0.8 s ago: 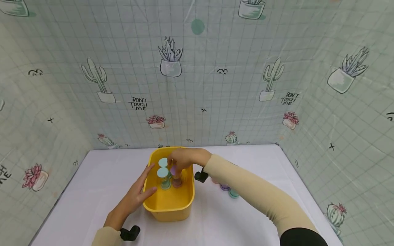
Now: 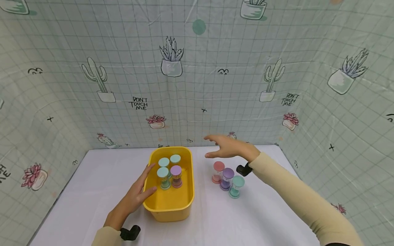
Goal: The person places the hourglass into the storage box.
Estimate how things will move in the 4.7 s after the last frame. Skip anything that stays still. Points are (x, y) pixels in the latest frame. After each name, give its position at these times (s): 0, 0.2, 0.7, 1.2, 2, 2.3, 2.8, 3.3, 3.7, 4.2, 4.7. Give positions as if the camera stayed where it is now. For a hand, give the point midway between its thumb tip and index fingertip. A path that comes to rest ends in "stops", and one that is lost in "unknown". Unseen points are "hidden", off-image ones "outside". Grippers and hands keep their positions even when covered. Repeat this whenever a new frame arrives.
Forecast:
pink hourglass: (218, 172) (218, 172) (218, 172) (217, 172) (214, 171) (211, 167) (208, 154) (201, 150) (186, 154) (170, 168) (166, 180)
right hand: (206, 147) (210, 152) (216, 166) (217, 168) (214, 167) (211, 161) (208, 149) (200, 144) (187, 148) (171, 161) (167, 174)

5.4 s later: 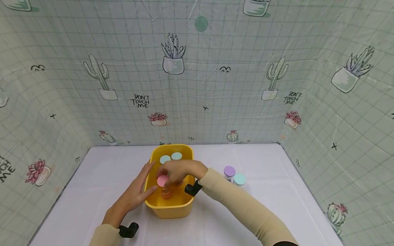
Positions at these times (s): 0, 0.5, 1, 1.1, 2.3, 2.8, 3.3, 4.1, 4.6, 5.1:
right hand: (163, 183) (162, 185) (160, 182) (160, 180) (220, 159) (226, 168) (227, 170) (227, 173) stops

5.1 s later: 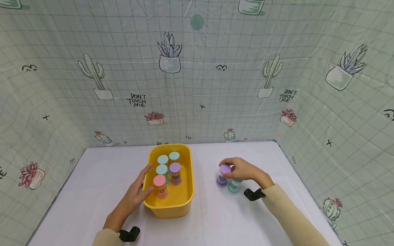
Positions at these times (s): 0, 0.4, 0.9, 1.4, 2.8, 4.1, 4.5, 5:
purple hourglass: (223, 175) (218, 171) (209, 158) (199, 146) (174, 181) (174, 186) stops
right hand: (222, 171) (216, 167) (207, 153) (197, 141) (173, 179) (173, 185) (173, 183) (174, 176)

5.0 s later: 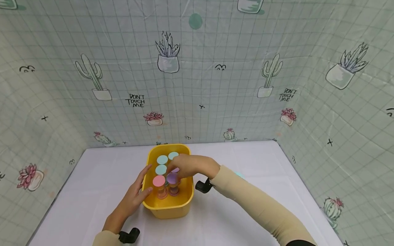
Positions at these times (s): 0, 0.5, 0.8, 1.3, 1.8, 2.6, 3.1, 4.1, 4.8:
mint green hourglass: (239, 175) (239, 175) (239, 175) (234, 181) (234, 181) (234, 182) (234, 182) (215, 168) (176, 170)
right hand: (173, 177) (208, 157) (228, 168) (233, 176) (233, 177) (232, 180) (232, 178) (212, 161) (174, 165)

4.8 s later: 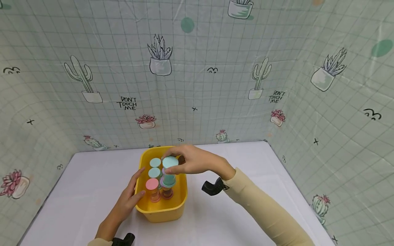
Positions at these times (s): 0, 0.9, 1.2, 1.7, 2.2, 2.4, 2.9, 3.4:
mint green hourglass: (170, 172) (162, 189) (163, 192) (163, 197) stops
right hand: (167, 167) (160, 186) (163, 189) (162, 196) (162, 198) (163, 197) (159, 193) (163, 183)

